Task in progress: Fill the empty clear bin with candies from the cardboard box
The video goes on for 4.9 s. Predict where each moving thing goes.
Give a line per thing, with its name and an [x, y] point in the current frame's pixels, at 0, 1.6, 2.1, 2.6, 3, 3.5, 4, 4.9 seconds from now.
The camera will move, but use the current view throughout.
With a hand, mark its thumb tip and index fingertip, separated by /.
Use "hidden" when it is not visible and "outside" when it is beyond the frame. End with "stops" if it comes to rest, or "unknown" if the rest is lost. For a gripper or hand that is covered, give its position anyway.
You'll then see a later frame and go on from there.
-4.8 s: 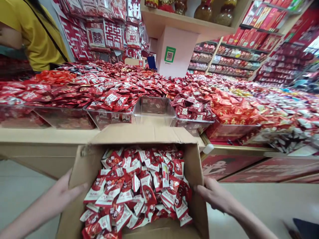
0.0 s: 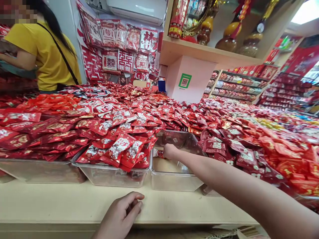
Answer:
red candy packet with cartoon couple: hidden outside [180, 229] outside outside outside outside outside
candy packet with yellow fruit picture: hidden hidden outside outside outside outside outside [192, 238]
left hand: [142, 201]/[145, 201] outside [176, 229]/[169, 206] outside [171, 237]/outside outside outside outside/[173, 222]
right hand: [161, 152]/[164, 152] outside outside/[204, 235] outside outside outside outside outside/[197, 238]

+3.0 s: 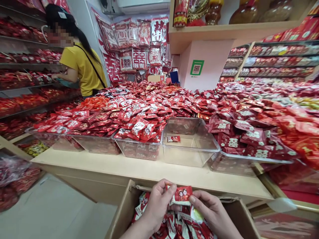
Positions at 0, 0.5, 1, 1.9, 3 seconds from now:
red candy packet with cartoon couple: [180, 195] [182, 209] [179, 205] [178, 191] [172, 188]
candy packet with yellow fruit picture: [197, 214] [195, 202] [185, 190] [190, 186] [186, 187]
left hand: [174, 183]/[172, 186] [195, 213]/[190, 205] [179, 189]/[179, 190] [181, 188]/[177, 176] [182, 188]/[176, 175]
right hand: [193, 197]/[190, 202] [193, 189]/[192, 190] [187, 199]/[184, 194] [196, 194]/[194, 187] [195, 189]/[194, 178]

